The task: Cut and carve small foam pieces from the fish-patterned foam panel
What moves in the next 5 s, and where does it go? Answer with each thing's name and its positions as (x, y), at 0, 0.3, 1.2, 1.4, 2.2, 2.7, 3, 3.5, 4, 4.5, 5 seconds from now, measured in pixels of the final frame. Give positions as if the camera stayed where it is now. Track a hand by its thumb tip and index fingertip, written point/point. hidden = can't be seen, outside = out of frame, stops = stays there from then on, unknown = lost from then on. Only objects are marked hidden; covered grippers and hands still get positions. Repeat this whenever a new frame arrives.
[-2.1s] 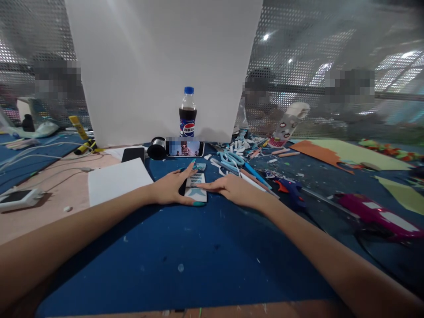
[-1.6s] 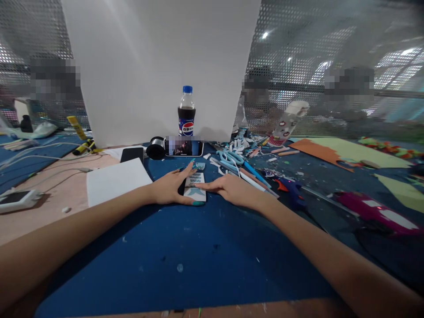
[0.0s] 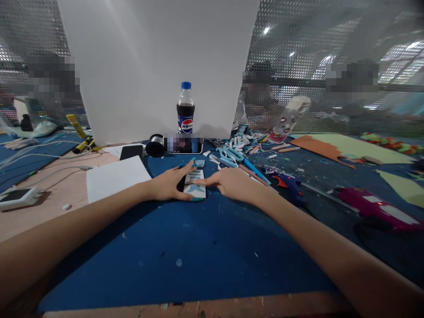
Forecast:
fish-patterned foam piece: (195, 192) (196, 191) (201, 196) (201, 195) (202, 199) (199, 187) (198, 178) (195, 173) (197, 175) (198, 178) (195, 185)
green utility knife: hidden hidden hidden hidden (224, 169) (222, 168) (222, 166) (222, 165) (217, 167) (219, 171) (219, 178)
left hand: (193, 199)/(195, 160) (193, 199)/(195, 163) (192, 198)/(195, 165) (192, 199)/(195, 164) (194, 204)/(203, 172) (193, 195)/(200, 172) (191, 186)/(197, 174) (190, 181)/(192, 167) (192, 187)/(192, 161) (193, 188)/(207, 173) (193, 207)/(212, 175)
right hand: (219, 182)/(196, 179) (222, 182)/(198, 180) (236, 179)/(213, 179) (240, 179)/(217, 180) (222, 171)/(214, 157) (218, 168)/(215, 155) (218, 167)/(215, 168) (214, 165)/(211, 170) (208, 174)/(211, 175) (210, 175)/(219, 180) (208, 182)/(213, 182)

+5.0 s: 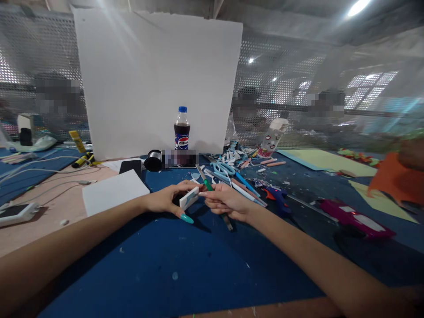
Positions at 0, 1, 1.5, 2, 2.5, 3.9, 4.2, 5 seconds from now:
fish-patterned foam piece: (189, 198) (185, 188) (185, 188) stops
green utility knife: (211, 191) (202, 193) (200, 194) (199, 193) (199, 192) (199, 191) stops
left hand: (188, 219)/(205, 188) (190, 205)/(191, 182) (190, 207)/(191, 182) (191, 207)/(192, 183) (191, 209)/(193, 184) stops

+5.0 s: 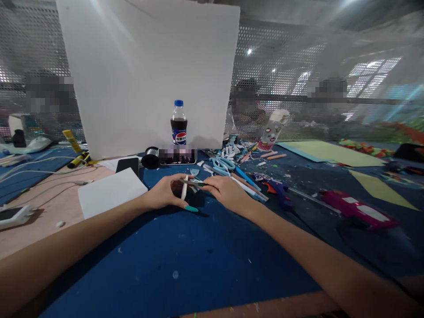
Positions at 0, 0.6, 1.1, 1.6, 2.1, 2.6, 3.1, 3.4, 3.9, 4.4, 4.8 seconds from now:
fish-patterned foam piece: (185, 188) (186, 189) (188, 191) (189, 187) (186, 187) (187, 188) (192, 196) (184, 182) (184, 181) (184, 183) (189, 184)
green utility knife: (200, 185) (201, 183) (200, 184) (200, 183) (199, 184) (198, 185) (200, 184) (212, 170) (222, 186) (220, 193) (220, 192)
left hand: (189, 209)/(194, 179) (188, 210)/(194, 180) (190, 212)/(200, 181) (192, 196)/(195, 183) (190, 195)/(194, 181) (190, 198)/(195, 187) (190, 203)/(196, 189) (187, 191)/(191, 167) (187, 192)/(188, 175) (187, 195)/(186, 176) (190, 195)/(191, 178)
right hand: (204, 186)/(202, 191) (203, 186)/(204, 191) (202, 186)/(201, 190) (202, 186)/(201, 185) (203, 186)/(201, 185) (201, 187)/(200, 187) (204, 186)/(203, 187) (214, 173)/(212, 176) (216, 170)/(217, 184) (197, 186)/(209, 187) (198, 186)/(216, 186)

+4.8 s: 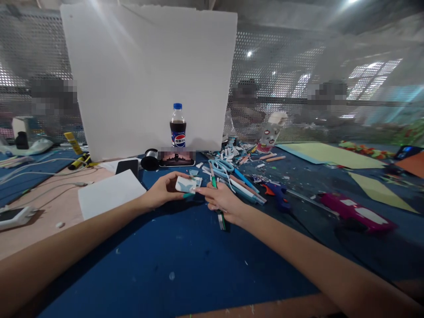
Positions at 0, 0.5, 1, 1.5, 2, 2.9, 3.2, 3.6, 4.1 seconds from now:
fish-patterned foam piece: (186, 185) (188, 188) (190, 187) (190, 191) (190, 196) (186, 184) (189, 188) (189, 194) (190, 193)
green utility knife: (217, 193) (219, 193) (222, 192) (221, 184) (221, 183) (217, 180) (211, 194) stops
left hand: (187, 196)/(189, 180) (188, 197)/(191, 179) (187, 196)/(192, 178) (186, 196)/(195, 179) (189, 205)/(197, 176) (188, 193)/(192, 172) (192, 200)/(193, 181) (191, 206)/(193, 184) (191, 205)/(193, 186)
right hand: (195, 188)/(214, 188) (196, 187)/(215, 187) (199, 184)/(220, 185) (202, 184)/(219, 184) (201, 193)/(210, 185) (208, 175)/(213, 182) (202, 184)/(207, 195) (203, 193)/(211, 205) (203, 194)/(212, 207)

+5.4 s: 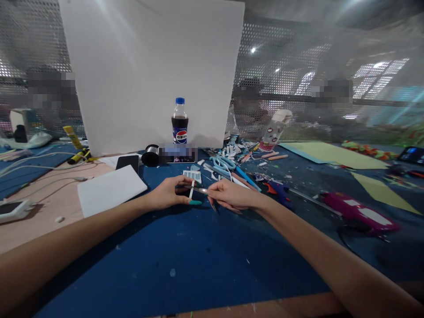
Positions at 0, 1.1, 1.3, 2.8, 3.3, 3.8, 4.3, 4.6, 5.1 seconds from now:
fish-patterned foam piece: (192, 190) (192, 190) (192, 190) (191, 188) (188, 189) (183, 183) stops
green utility knife: (209, 193) (205, 195) (203, 195) (207, 196) (205, 200) (211, 181) (209, 186) (208, 192) (209, 183)
thin foam offcut: hidden hidden hidden hidden (194, 199) (194, 188) (196, 195) (189, 210) (189, 210)
left hand: (193, 202)/(196, 184) (193, 202)/(198, 184) (193, 202)/(198, 184) (191, 201)/(197, 176) (188, 200)/(199, 175) (185, 191)/(190, 169) (190, 194)/(189, 175) (193, 194)/(186, 177) (192, 193)/(185, 175)
right hand: (204, 193)/(213, 207) (202, 194)/(213, 209) (198, 194)/(207, 208) (201, 195)/(207, 208) (202, 203)/(208, 212) (200, 187)/(198, 187) (197, 193)/(199, 194) (198, 189)/(199, 198) (198, 186)/(203, 190)

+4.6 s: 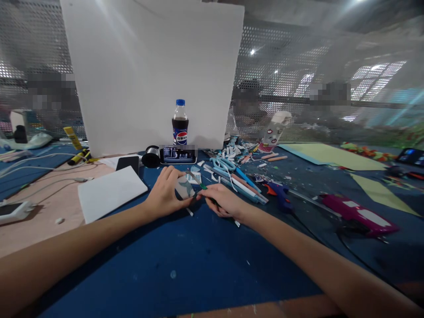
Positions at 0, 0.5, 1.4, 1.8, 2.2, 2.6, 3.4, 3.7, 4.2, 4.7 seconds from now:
fish-patterned foam piece: (184, 188) (184, 186) (188, 191) (189, 193) (191, 191) (193, 186) (191, 188) stops
green utility knife: (209, 193) (210, 184) (212, 185) (214, 183) (214, 182) (211, 176) (202, 184) stops
left hand: (194, 195)/(187, 179) (192, 194)/(186, 176) (196, 201)/(186, 185) (195, 203)/(191, 186) (192, 198)/(195, 181) (191, 194)/(192, 178) (192, 193)/(189, 179) stops
right hand: (199, 190)/(200, 199) (198, 187)/(204, 192) (201, 191)/(202, 192) (202, 190)/(203, 192) (203, 186)/(204, 190) (212, 179)/(208, 191) (206, 184)/(211, 196) (206, 184)/(210, 196) (205, 185)/(211, 195) (206, 187)/(207, 197)

